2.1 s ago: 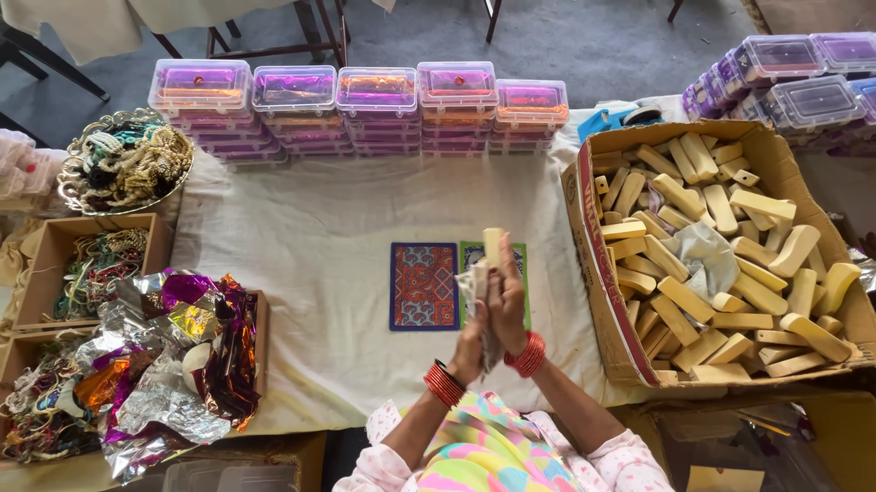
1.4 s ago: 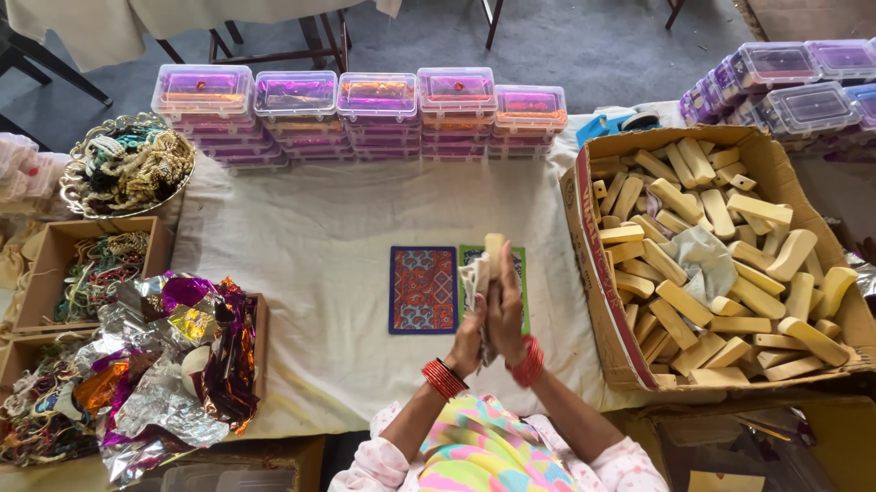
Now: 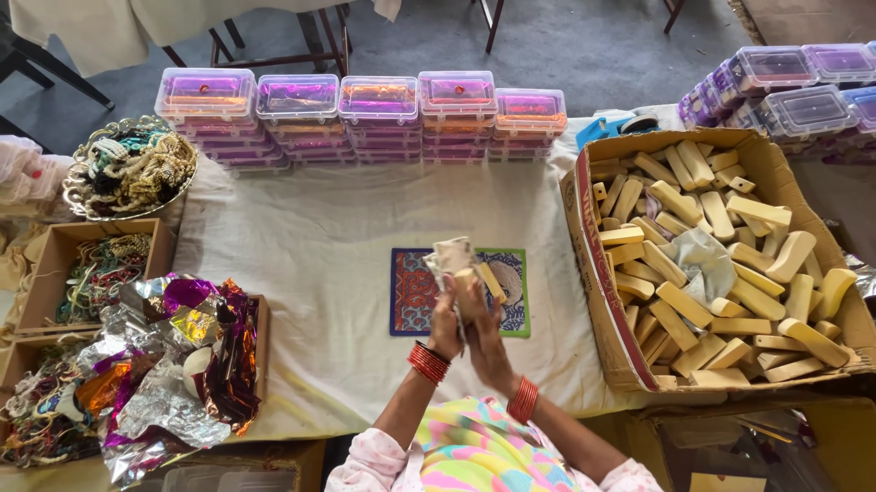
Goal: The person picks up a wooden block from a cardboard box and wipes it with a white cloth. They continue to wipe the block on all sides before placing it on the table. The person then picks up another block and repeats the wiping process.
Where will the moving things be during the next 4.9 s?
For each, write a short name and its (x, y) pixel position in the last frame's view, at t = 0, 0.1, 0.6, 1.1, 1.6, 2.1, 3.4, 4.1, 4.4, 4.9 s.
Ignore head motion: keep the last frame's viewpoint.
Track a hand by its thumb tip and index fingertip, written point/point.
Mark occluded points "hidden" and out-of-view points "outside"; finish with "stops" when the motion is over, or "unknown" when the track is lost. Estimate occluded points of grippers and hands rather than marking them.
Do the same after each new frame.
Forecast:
white cloth: (450, 265) (465, 288) (449, 267) (448, 264) (465, 275) (486, 295) (456, 268) (461, 261) (487, 286) (496, 297)
pale wooden block: (467, 292) (487, 269) (467, 297) (467, 306) (487, 277) (507, 260) (477, 294) (482, 289) (510, 253) (515, 246)
left hand: (438, 281)/(469, 281) (462, 290)/(490, 283) (437, 277)/(471, 278) (441, 277)/(470, 275) (468, 289)/(490, 279) (486, 300)/(499, 282) (453, 279)/(477, 271) (457, 274)/(486, 272) (491, 295)/(504, 277) (498, 307)/(499, 284)
right hand: (467, 324)/(469, 291) (482, 297)/(488, 266) (473, 325)/(468, 299) (474, 329)/(484, 296) (488, 300)/(502, 268) (507, 282)/(522, 252) (480, 321)/(483, 288) (481, 322)/(479, 294) (511, 280)/(524, 248) (512, 269)/(529, 240)

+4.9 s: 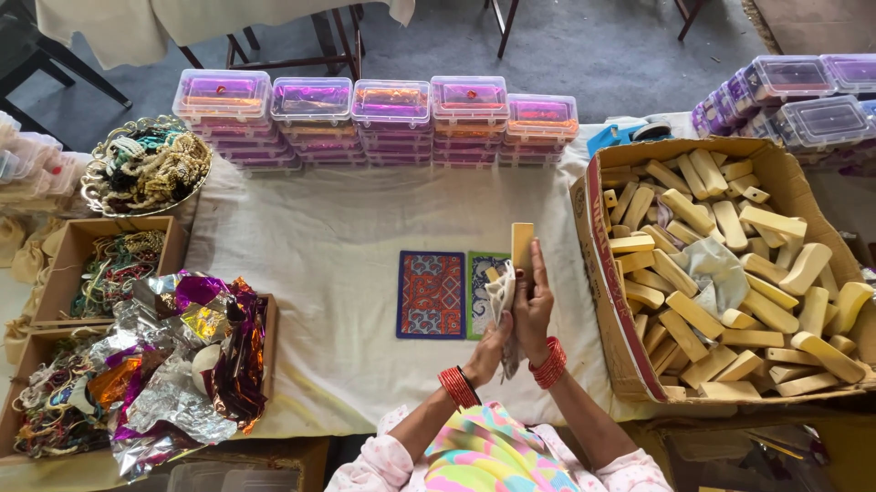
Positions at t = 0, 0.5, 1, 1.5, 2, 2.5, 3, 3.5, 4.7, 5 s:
white cloth: (502, 301) (487, 293) (470, 287) (456, 269) (457, 267) (468, 273) (493, 296) (499, 317) (448, 309) (422, 266)
pale wooden block: (523, 250) (513, 253) (494, 276) (476, 305) (480, 310) (491, 289) (516, 266) (514, 254) (462, 284) (462, 284)
pale wooden block: (494, 277) (494, 277) (494, 277) (494, 277) (494, 277) (494, 277) (494, 277) (494, 277) (500, 276) (440, 277)
left hand: (505, 311)/(506, 288) (484, 299)/(502, 286) (471, 294)/(494, 289) (448, 281)/(474, 281) (452, 278)/(477, 275) (472, 287)/(488, 276) (495, 306)/(509, 289) (488, 319)/(507, 312) (438, 300)/(461, 294) (426, 280)/(463, 297)
right hand: (520, 273)/(537, 244) (498, 280)/(520, 244) (489, 306)/(503, 271) (474, 331)/(488, 298) (480, 329)/(496, 295) (489, 313)/(510, 282) (515, 289)/(528, 255) (515, 269)/(527, 239) (499, 298)/(510, 276) (447, 314)/(455, 293)

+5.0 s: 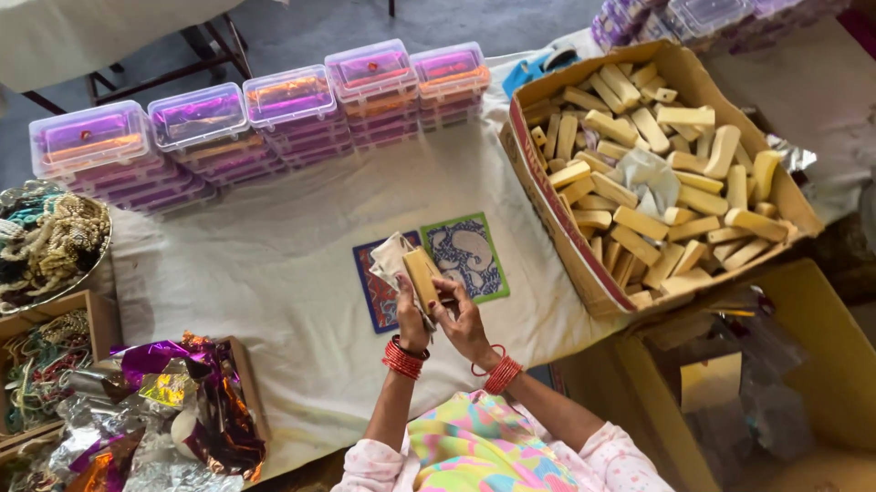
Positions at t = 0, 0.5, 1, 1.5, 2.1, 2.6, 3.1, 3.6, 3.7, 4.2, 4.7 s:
white cloth: (394, 264) (394, 255) (411, 243) (432, 245) (419, 243) (441, 236) (478, 261) (481, 280) (464, 269) (482, 278) (468, 273)
pale wooden block: (422, 277) (425, 289) (456, 262) (473, 258) (455, 262) (472, 245) (496, 228) (494, 222) (485, 234) (495, 226) (489, 231)
left hand: (403, 276)/(444, 282) (401, 274)/(427, 269) (420, 261)/(438, 250) (440, 263)/(446, 244) (419, 258)/(445, 253) (446, 255)/(467, 240) (485, 275)/(499, 268) (477, 281)/(491, 270) (469, 275)/(482, 267) (479, 278)/(490, 263) (466, 274)/(483, 261)
right hand: (433, 305)/(434, 281) (426, 310)/(435, 274) (454, 290)/(456, 251) (470, 281)/(470, 244) (456, 293)/(454, 263) (479, 271)/(482, 237) (496, 245)/(502, 212) (490, 242)/(497, 207) (487, 255)/(494, 219) (493, 244)/(498, 213) (483, 252)/(488, 221)

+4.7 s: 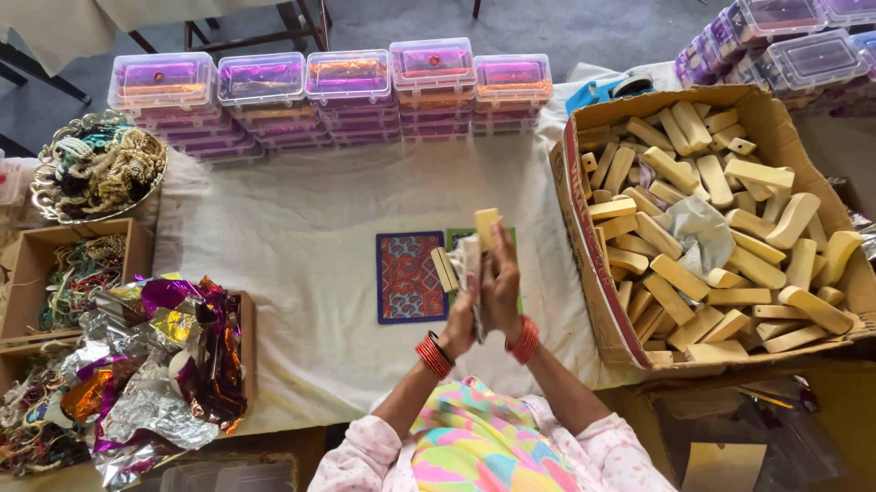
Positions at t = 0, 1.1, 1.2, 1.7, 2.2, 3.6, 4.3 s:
white cloth: (468, 273) (459, 253) (484, 279) (459, 251) (451, 249) (489, 287) (495, 288)
pale wooden block: (489, 234) (479, 257) (507, 239) (484, 252) (472, 274) (504, 238) (507, 234)
left hand: (465, 274)/(487, 265) (458, 270)/(479, 260) (479, 281)/(495, 269) (456, 261)/(482, 254) (450, 259)/(478, 267) (484, 289)/(504, 283) (491, 294)/(508, 284)
right hand: (486, 255)/(496, 225) (480, 286)/(486, 256) (500, 258)/(513, 227) (483, 278)/(492, 247) (473, 304)/(478, 274) (504, 257)/(513, 230) (509, 247)/(519, 220)

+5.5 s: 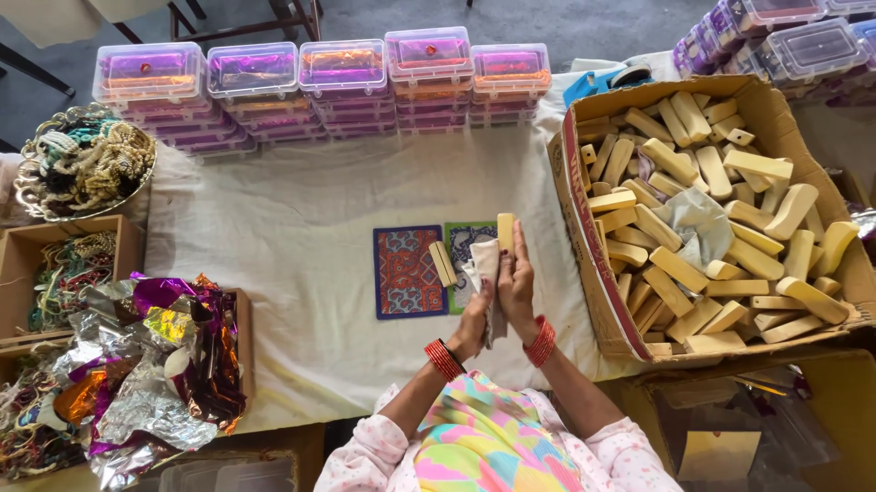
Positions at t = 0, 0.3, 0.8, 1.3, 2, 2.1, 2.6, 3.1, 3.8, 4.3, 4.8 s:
white cloth: (485, 276) (451, 247) (453, 243) (474, 274) (480, 277) (458, 261) (483, 280) (478, 280) (480, 285) (459, 268) (445, 254)
pale wooden block: (506, 236) (469, 286) (471, 284) (515, 233) (501, 239) (484, 258) (502, 239) (500, 242) (502, 241) (480, 265) (466, 294)
left hand: (487, 282)/(506, 276) (445, 256)/(474, 259) (446, 254)/(481, 258) (464, 269)/(494, 266) (483, 281)/(506, 282) (458, 267)/(487, 264) (479, 281)/(503, 275) (471, 280)/(496, 275) (474, 284)/(502, 278) (453, 274)/(481, 271) (436, 260)/(463, 259)
right hand: (505, 254)/(519, 222) (472, 308)/(482, 274) (473, 307)/(488, 273) (508, 243)/(530, 214) (500, 258)/(511, 227) (485, 282)/(494, 250) (500, 257)/(514, 227) (498, 261)/(513, 229) (498, 260)/(511, 229) (482, 291)/(491, 256) (466, 323)/(473, 287)

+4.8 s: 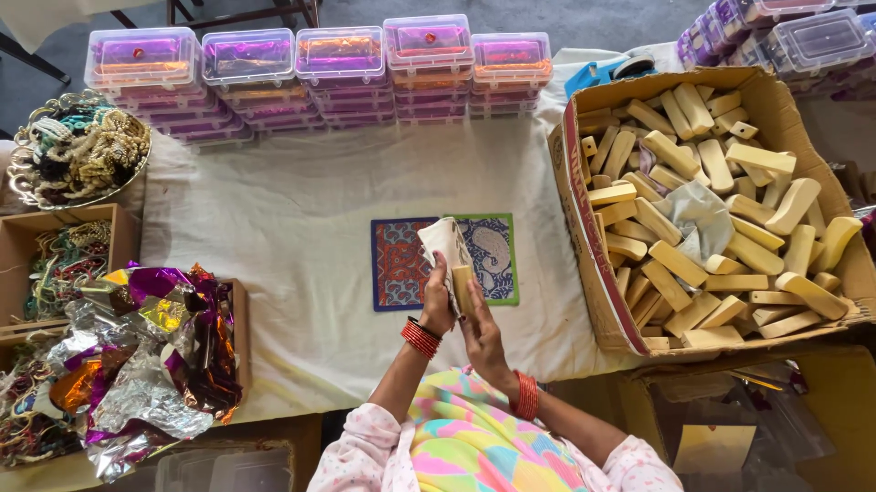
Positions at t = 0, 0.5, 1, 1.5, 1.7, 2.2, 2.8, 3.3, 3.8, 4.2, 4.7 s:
white cloth: (443, 249) (448, 254) (477, 276) (480, 279) (464, 259) (480, 276) (480, 276) (470, 258) (445, 241) (467, 264) (485, 283)
pale wooden block: (464, 288) (474, 280) (499, 251) (504, 250) (488, 262) (503, 246) (500, 240) (493, 257) (469, 286) (486, 248) (505, 238)
left hand: (435, 254)/(462, 253) (449, 266)/(475, 264) (479, 285)/(501, 281) (476, 282)/(498, 276) (467, 273)/(493, 272) (481, 284)/(499, 274) (480, 283)/(497, 273) (464, 274)/(490, 275) (446, 251)/(466, 250) (478, 277)/(500, 276) (489, 292)/(512, 291)
right hand: (464, 318)/(471, 281) (472, 305)/(484, 270) (497, 270)/(511, 242) (499, 273)/(507, 243) (483, 290)/(491, 257) (499, 269)/(512, 233) (500, 260)/(507, 228) (481, 292)/(493, 260) (469, 314)/(479, 281) (487, 271)/(502, 239) (502, 258)/(516, 229)

